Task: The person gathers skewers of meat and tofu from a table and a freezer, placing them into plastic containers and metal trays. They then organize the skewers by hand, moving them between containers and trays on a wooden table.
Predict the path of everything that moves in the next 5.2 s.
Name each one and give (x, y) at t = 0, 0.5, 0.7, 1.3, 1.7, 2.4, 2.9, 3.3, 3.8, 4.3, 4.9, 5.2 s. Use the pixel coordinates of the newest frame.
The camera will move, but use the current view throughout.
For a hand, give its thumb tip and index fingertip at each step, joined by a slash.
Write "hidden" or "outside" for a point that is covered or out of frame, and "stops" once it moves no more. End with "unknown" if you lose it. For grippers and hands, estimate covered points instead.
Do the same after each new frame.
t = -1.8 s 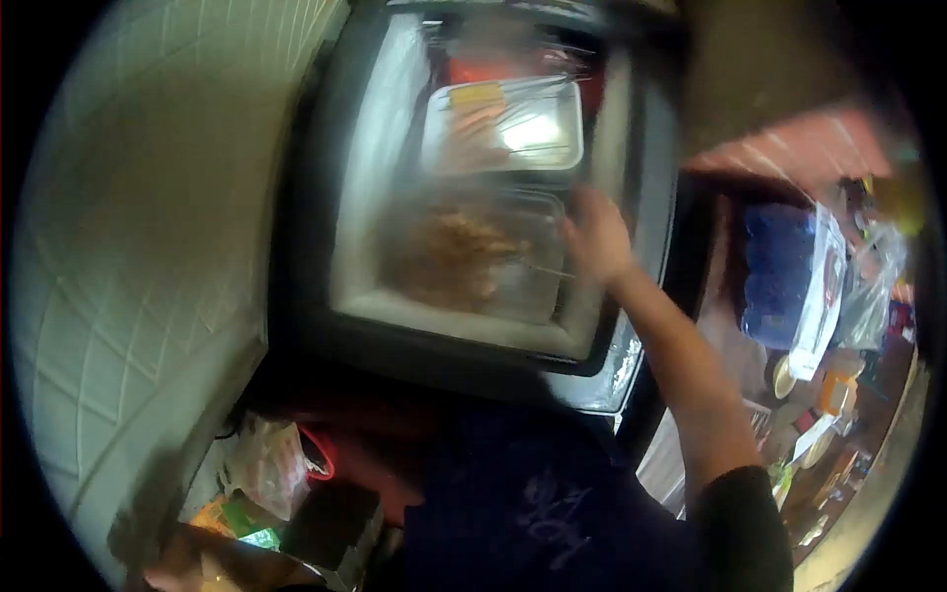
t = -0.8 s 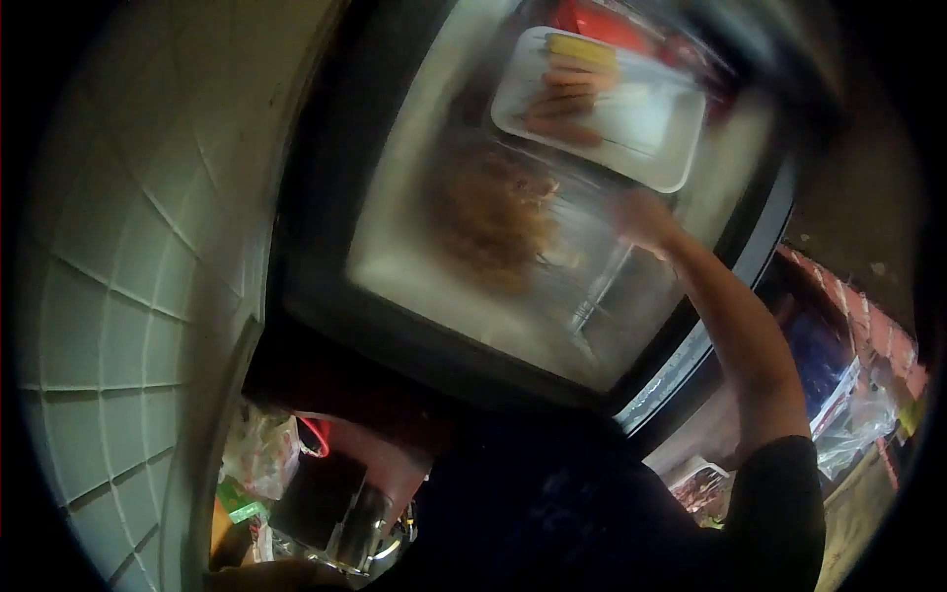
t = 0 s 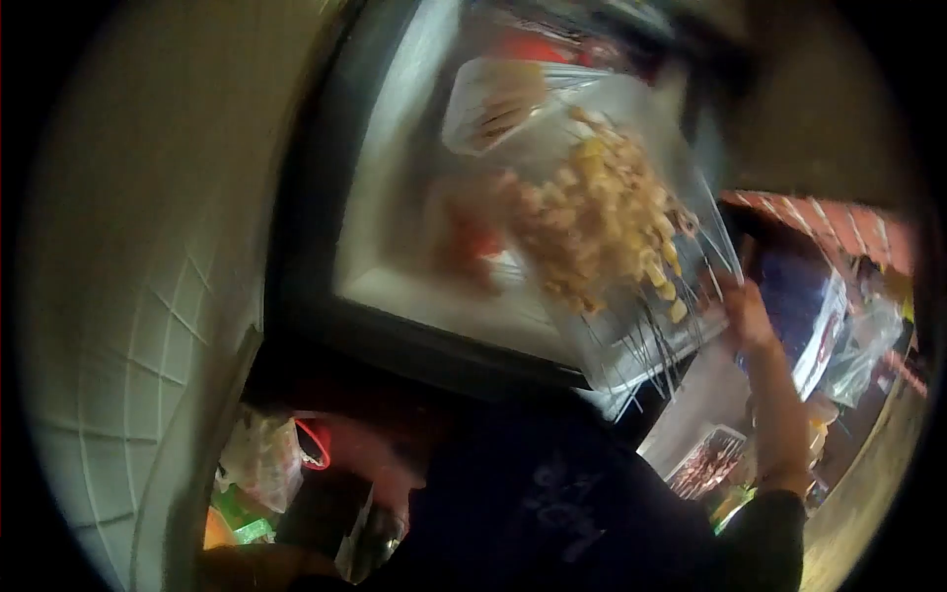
clear plastic container of tofu and mixed skewers: (610, 237) (662, 310) (661, 300) (698, 311) (698, 311) (698, 311) (698, 311) (698, 311) (698, 311) (677, 278) (769, 377) (725, 501)
chest freezer lid: (141, 311) (167, 160) (158, 160) (147, 307) (163, 330) (163, 270) (166, 78) outside outside outside hidden outside
single tofu skewer: hidden hidden hidden hidden (449, 272) (475, 271) (730, 260) (687, 277) hidden hidden hidden hidden
left hand: outside/(144, 580) (166, 587)/(134, 579) (151, 572)/(117, 557) (206, 563)/(165, 539) (215, 516)/(177, 494) (217, 477)/(176, 460) (206, 511)/(154, 502) unknown
right hand: (721, 294)/(704, 278) (683, 396)/(680, 381) (682, 388)/(680, 376) (521, 317)/(513, 300) (445, 283)/(465, 270) (492, 306)/(492, 304) (684, 328)/(700, 302) (674, 322)/(672, 310) (714, 324)/(720, 317) (675, 334)/(687, 320) (746, 428)/(763, 412) (697, 547)/(712, 537)

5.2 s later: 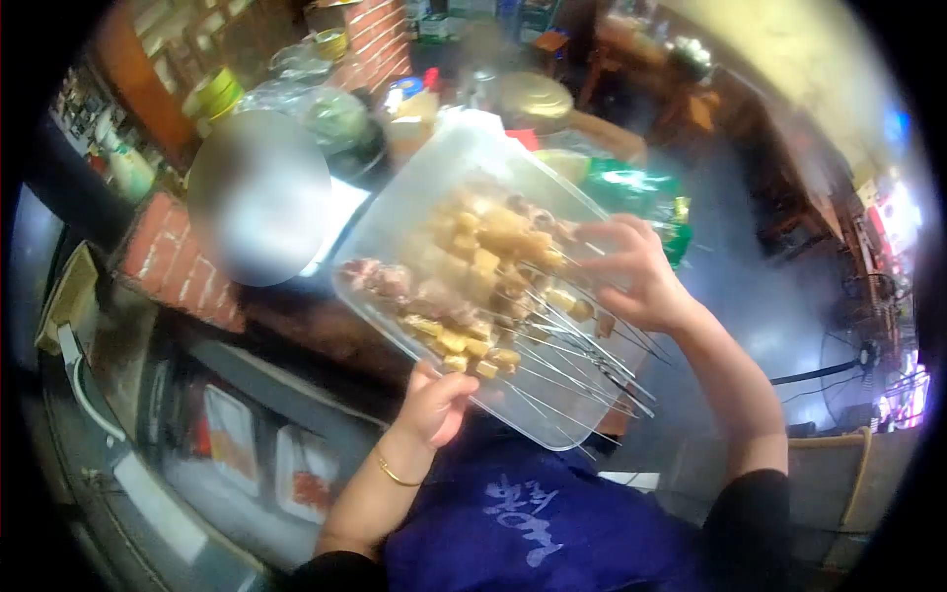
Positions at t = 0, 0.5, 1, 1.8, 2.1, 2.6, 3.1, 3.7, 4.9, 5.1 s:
clear plastic container of tofu and mixed skewers: (491, 289) (527, 329) (330, 453) (300, 481) stops
chest freezer lid: (133, 481) (231, 510) stops
small bunch of tofu and meat skewers: hidden hidden hidden hidden hidden (278, 474) (267, 483) (251, 465) (269, 466) (276, 462)
left hand: (474, 384)/(481, 334) (519, 415)/(516, 366) (341, 510)/(313, 492) (320, 516)/(290, 524) (335, 501)/(296, 518) (320, 526)/(287, 530) (303, 506)/(309, 497) (299, 520)/(281, 510) (307, 503)/(297, 503) (306, 503)/(294, 502)
right hand: (606, 289)/(584, 269) (636, 315)/(618, 301) (380, 413)/(362, 408) (315, 498)/(312, 489) (311, 490)/(308, 481) (310, 479)/(319, 479) (313, 496)/(316, 488) (291, 458)/(291, 452) (314, 484)/(314, 477) (318, 479)/(322, 475)

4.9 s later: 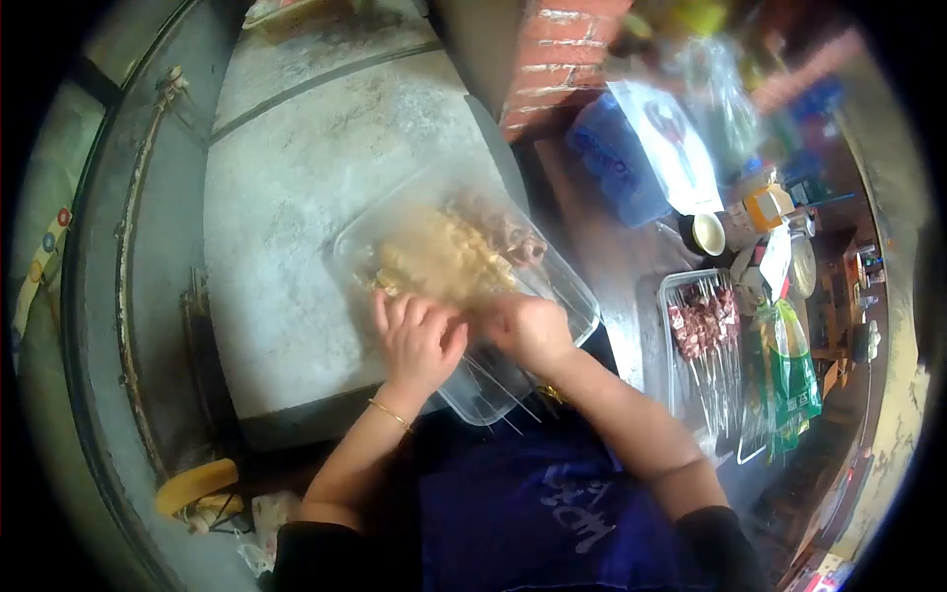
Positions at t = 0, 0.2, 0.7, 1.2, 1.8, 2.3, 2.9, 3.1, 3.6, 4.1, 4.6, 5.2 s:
small bunch of tofu and meat skewers: (466, 259) (467, 262) (493, 235) (512, 242) (482, 258) (480, 269) (480, 261) (502, 243) (494, 241) (495, 247) (572, 204) (512, 242)
left hand: (459, 325)/(452, 316) (458, 325)/(450, 312) (458, 325)/(450, 305) (456, 274)/(482, 245) (441, 312)/(437, 282) (484, 350)/(476, 280) (470, 334)/(447, 284) (478, 353)/(474, 293) (462, 333)/(463, 270) (449, 263)/(436, 227) (458, 262)/(414, 232) (414, 279)/(385, 244)
right hand: (494, 319)/(498, 314) (493, 318)/(496, 318) (542, 288)/(541, 291) (557, 284)/(555, 293) (526, 317)/(518, 296) (511, 341)/(509, 324) (510, 328)/(511, 320) (540, 311)/(538, 302) (532, 309)/(527, 302) (527, 326)/(522, 321) (594, 281)/(590, 276) (550, 279)/(554, 281)

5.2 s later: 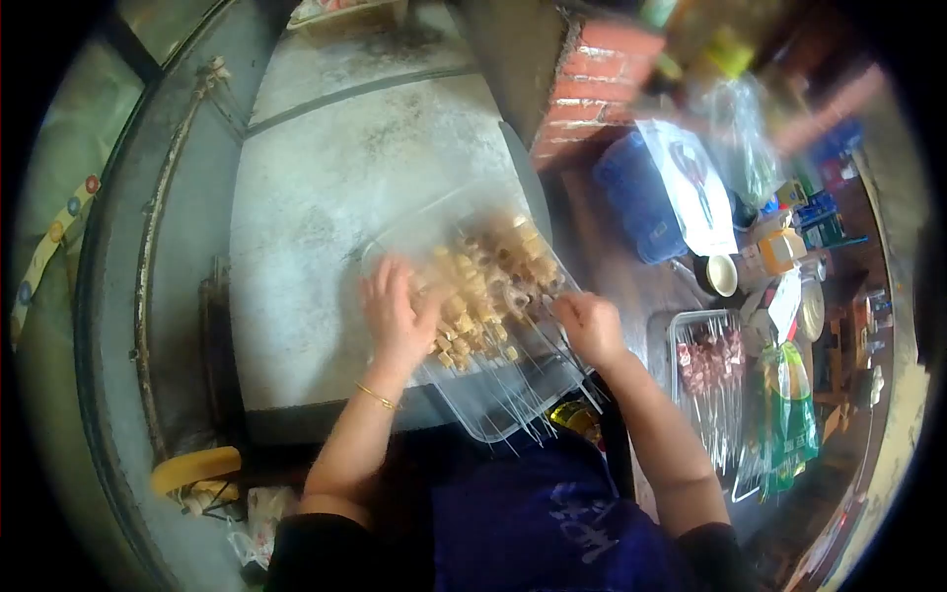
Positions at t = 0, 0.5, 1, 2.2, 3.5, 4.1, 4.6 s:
clear plastic container of tofu and mixed skewers: (484, 311) (484, 311) (484, 311) (484, 311) (491, 311) (429, 286) (465, 280)
clear plastic container for red meat skewers: (704, 389) (704, 389) (704, 389) (704, 389) (704, 389) (683, 360) (671, 425)
bunch of raw red meat skewers: (710, 374) (710, 374) (710, 374) (710, 374) (710, 374) (690, 358) (674, 415)
left hand: (431, 291)/(405, 255) (389, 264)/(383, 247) (419, 277)/(414, 262) (471, 325)/(468, 280) (413, 347)/(405, 346) (355, 298)/(357, 291) (408, 330)/(427, 309)
right hand: (562, 302)/(566, 304) (503, 351)/(506, 347) (496, 342)/(497, 333) (540, 333)/(531, 313) (567, 336)/(567, 327) (679, 432)/(681, 433) (663, 493)/(661, 483)

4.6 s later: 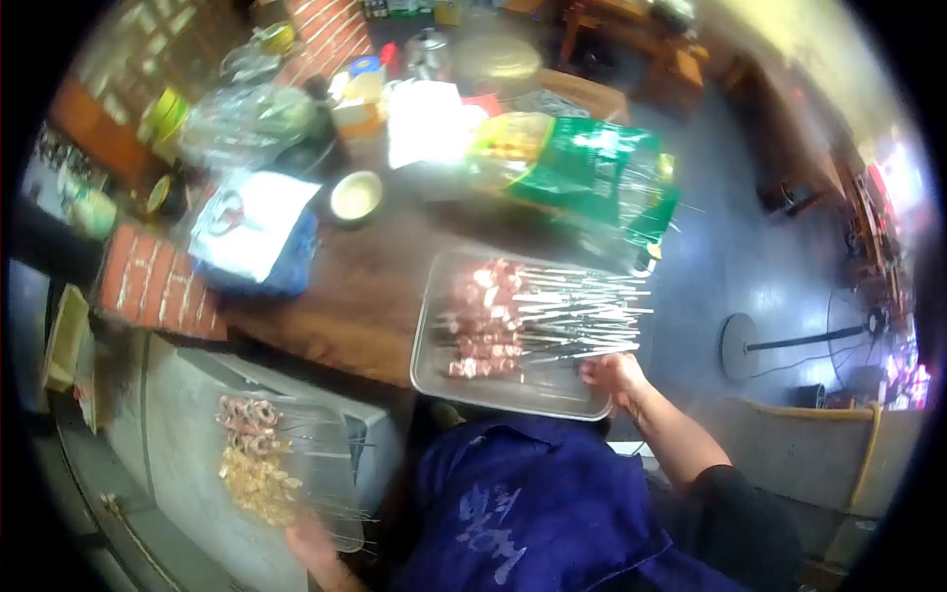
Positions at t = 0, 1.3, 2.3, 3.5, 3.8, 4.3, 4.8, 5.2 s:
clear plastic container of tofu and mixed skewers: (284, 466) (611, 213) (741, 74) (778, 81) (784, 88) (780, 87) (775, 83) (773, 80)
clear plastic container for red meat skewers: (518, 333) (736, 280) (789, 182) (827, 141) (832, 132) (819, 107) (810, 100) (815, 106)
bunch of raw red meat skewers: (518, 315) (739, 269) (791, 177) (830, 135) (834, 125) (822, 107) stops
left hand: (296, 528)/(291, 506) (595, 261)/(590, 242) (719, 59)/(717, 62) (764, 68)/(766, 69) (772, 77)/(773, 78) (769, 74)/(772, 77) (766, 70)/(767, 71) (765, 66)/(766, 68)
right hand: (601, 364)/(590, 359) (777, 335)/(767, 322) (798, 222)/(795, 220) (832, 156)/(831, 157) (837, 144)/(836, 146) (821, 111)/(820, 114) (810, 98)/(809, 103) (814, 105)/(813, 110)

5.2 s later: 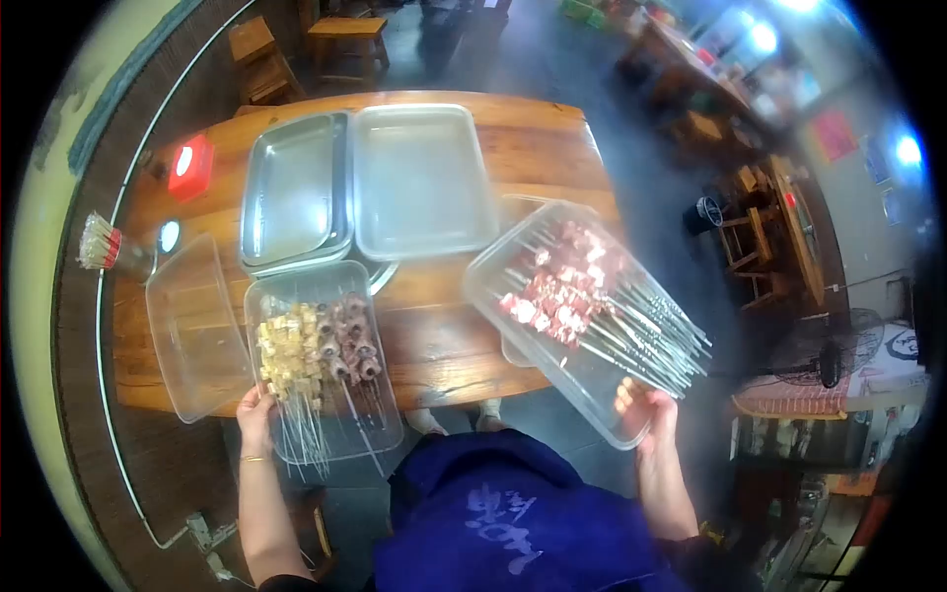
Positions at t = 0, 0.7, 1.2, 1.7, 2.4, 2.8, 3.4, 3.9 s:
clear plastic container for red meat skewers: (580, 318) (699, 275) (697, 296) (594, 333) (583, 308) stops
bunch of raw red meat skewers: (586, 300) (689, 263) (682, 296) (591, 328) (589, 312) (590, 307) (581, 319) (571, 333)
clear plastic container of orange marinated skewers: (525, 244) (579, 275) (562, 174) (555, 163) stops
left hand: (269, 392)/(270, 381) (491, 345)/(478, 337) (498, 218)/(494, 219) (463, 322)/(473, 325) (557, 349)/(554, 357) (579, 339)/(589, 346) (597, 361)/(592, 357) (596, 367)/(594, 371)
right hand: (651, 396)/(635, 377) (730, 338)/(720, 324) (727, 366)/(716, 351) (622, 406)/(613, 396) (607, 365)/(630, 346) (601, 363)/(625, 344) (606, 370)/(612, 353) (597, 379)/(602, 366)

